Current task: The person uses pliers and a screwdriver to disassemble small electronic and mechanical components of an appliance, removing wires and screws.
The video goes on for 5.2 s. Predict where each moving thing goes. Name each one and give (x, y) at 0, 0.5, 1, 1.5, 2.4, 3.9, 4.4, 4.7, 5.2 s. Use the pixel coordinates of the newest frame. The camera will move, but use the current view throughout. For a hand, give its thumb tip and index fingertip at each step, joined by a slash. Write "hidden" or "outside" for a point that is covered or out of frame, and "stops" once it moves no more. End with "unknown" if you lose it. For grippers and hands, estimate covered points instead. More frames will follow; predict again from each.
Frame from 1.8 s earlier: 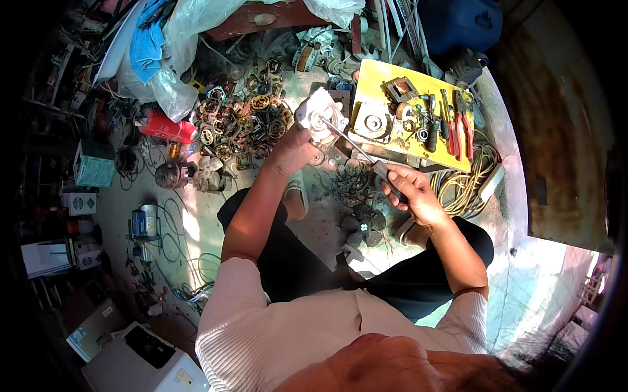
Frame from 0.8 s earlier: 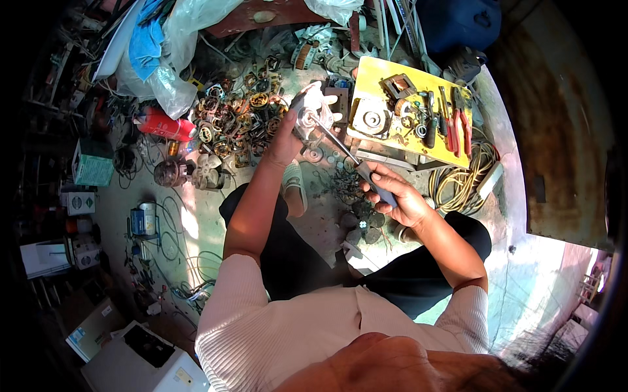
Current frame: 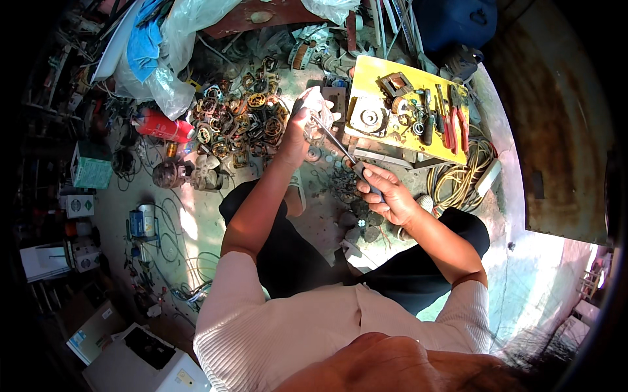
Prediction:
long screwdriver with dark gray handle: (353, 163) (349, 165) (346, 167) (349, 165) (352, 162) (356, 163) (379, 166) (393, 145) (374, 139)
silver motor end cover: (312, 115) (311, 120) (310, 124) (310, 132) (306, 118) (311, 122) (299, 120) (320, 129) (337, 134)
left hand: (304, 106)/(316, 90) (293, 106)/(315, 97) (289, 111)/(313, 106) (290, 117)/(314, 115) (278, 103)/(310, 94) (287, 102)/(315, 100) (274, 100)/(304, 100) (295, 109)/(334, 115) (308, 109)/(354, 113)
right hand: (368, 172)/(355, 165) (357, 176)/(347, 171) (348, 179)/(341, 169) (357, 182)/(356, 161) (364, 169)/(355, 165) (360, 176)/(361, 159) (392, 181)/(393, 165) (381, 170)/(385, 161) (363, 161)/(372, 147)

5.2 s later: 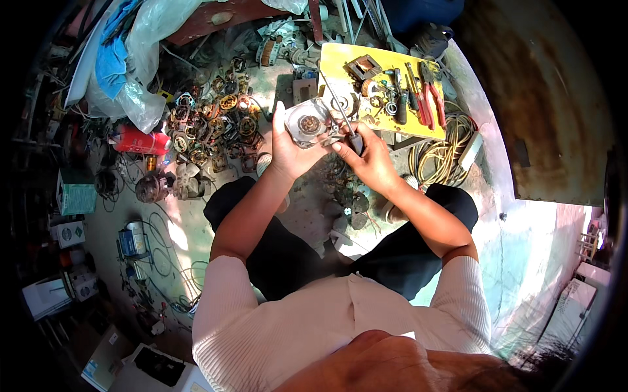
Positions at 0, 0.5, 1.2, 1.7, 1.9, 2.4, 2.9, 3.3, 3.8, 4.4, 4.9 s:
long screwdriver with dark gray handle: (347, 123) (346, 139) (348, 144) (349, 142) (346, 144) (347, 148) (352, 135) (346, 147) (346, 148) (348, 141) (346, 147)
silver motor end cover: (309, 123) (289, 110) stops
left hand: (277, 102)/(325, 100) (258, 93)/(292, 87) (257, 94)/(293, 89) (259, 94)/(293, 87) (254, 96)/(284, 84) (255, 99)/(286, 85) (255, 95)/(288, 83) (252, 99)/(285, 84) (250, 100)/(283, 85) (258, 97)/(292, 85) (261, 95)/(290, 84)
right hand: (338, 147)/(346, 132) (354, 154)/(349, 134) (356, 156)/(346, 142) (359, 147)/(347, 139) (357, 151)/(344, 145) (359, 149)/(343, 148) (359, 144)/(345, 137) (354, 153)/(340, 152) (355, 152)/(340, 153) (354, 153)/(347, 141) (351, 160)/(347, 144)

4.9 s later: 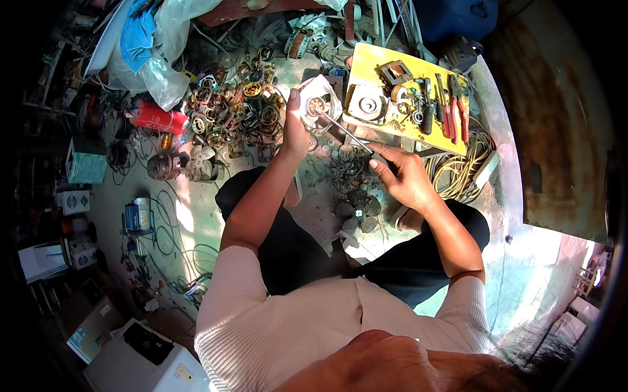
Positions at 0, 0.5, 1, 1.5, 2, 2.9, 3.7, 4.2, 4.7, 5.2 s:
long screwdriver with dark gray handle: (369, 150) (369, 151) (367, 153) (379, 140) (392, 150) (390, 151) (376, 165) (377, 163) (382, 159) (385, 140)
silver motor end cover: (318, 105) (319, 106) (320, 106) (323, 109) (326, 112) (338, 107) (330, 103) (333, 107) (335, 126) (329, 117)
left hand: (290, 88)/(320, 80) (294, 90)/(324, 83) (293, 88)/(322, 82) (288, 88)/(325, 86) (295, 88)/(332, 92) (317, 79)/(352, 87) (313, 95)/(328, 82) (318, 103)/(330, 85) (318, 98)/(346, 106) (304, 89)/(337, 96)
right hand: (373, 164)/(370, 147) (374, 163)/(371, 146) (369, 165)/(365, 150) (385, 153)/(376, 140) (398, 150)/(385, 151) (394, 162)/(383, 155) (388, 169)/(370, 164) (386, 163)/(372, 158) (388, 172)/(380, 153) (404, 162)/(390, 141)

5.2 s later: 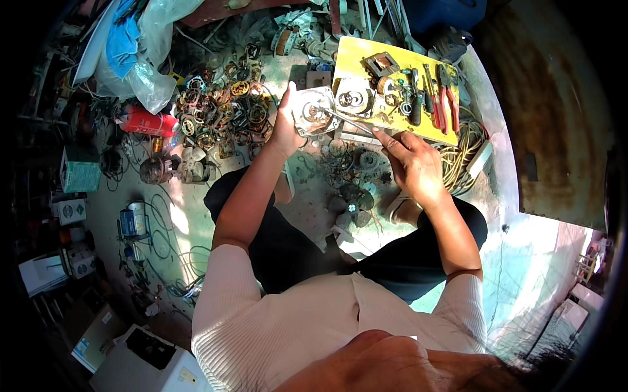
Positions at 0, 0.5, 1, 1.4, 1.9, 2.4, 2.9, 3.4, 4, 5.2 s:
long screwdriver with dark gray handle: (373, 132) (379, 126) (365, 124) (371, 117) (368, 122) (408, 89) (359, 132) (366, 127) (373, 127) (444, 96)
silver motor end cover: (315, 112) (339, 130) (350, 133) (353, 130) (331, 124) (326, 122) (319, 114) (324, 114) (315, 113) (301, 93)
left hand: (288, 85)/(322, 90) (324, 109)/(343, 103) (347, 124)/(351, 108) (344, 122)/(352, 109) (311, 102)/(335, 99) (305, 100)/(329, 98) (303, 97)/(320, 88) (324, 110)/(327, 90) (300, 100)/(313, 87) (271, 77)/(299, 83)
right hand: (393, 154)/(378, 133) (369, 146)/(372, 144) (351, 144)/(360, 137) (352, 142)/(359, 138) (362, 137)/(363, 136) (398, 110)/(412, 106) (377, 149)/(362, 130) (385, 151)/(370, 131) (391, 150)/(376, 132) (444, 104)/(447, 88)

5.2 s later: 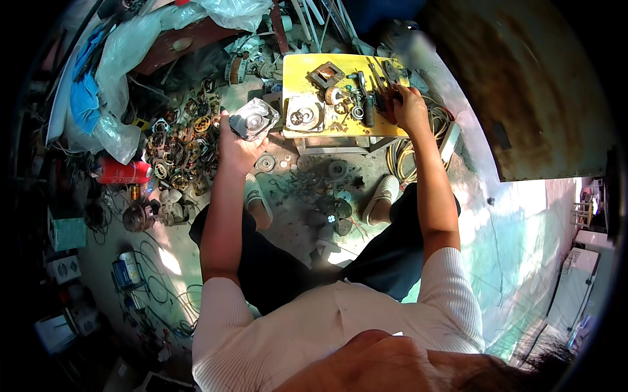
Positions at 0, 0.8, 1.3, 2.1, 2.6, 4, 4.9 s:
long screwdriver with dark gray handle: (394, 90) (404, 102) stops
silver motor end cover: (254, 121) (263, 110) (302, 114) (308, 112) (309, 117) (262, 165) (267, 159)
left hand: (223, 111)/(251, 111) (240, 103)/(256, 96) (291, 100)/(288, 97) (296, 110)/(287, 105) (298, 110)/(286, 101) (260, 176)/(257, 183) (254, 105)/(251, 104)
right hand: (396, 98)/(396, 82) (297, 120)/(302, 111) (377, 88)/(381, 82) (391, 89)/(391, 85) (391, 90)/(392, 87) (392, 96)/(395, 90) (398, 97)/(397, 90)

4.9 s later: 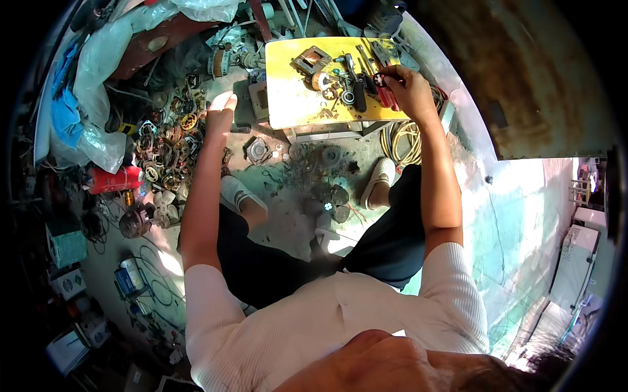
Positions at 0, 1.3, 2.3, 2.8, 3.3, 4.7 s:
square laminated iron stator core: (312, 61) (312, 61) (312, 61) (310, 65) (336, 11) hidden
small copper coil on white bobbin: (320, 81) (305, 38) outside outside outside hidden
left hand: (236, 98)/(234, 97) (230, 88)/(226, 81) (192, 93)/(194, 86) (182, 97)/(182, 90) (174, 103)/(174, 97) (174, 104)/(163, 107)
right hand: (389, 78)/(387, 71) (297, 49)/(310, 25) outside (303, 57)/(317, 34) (328, 11)/(340, 6) (190, 128)/(186, 102)

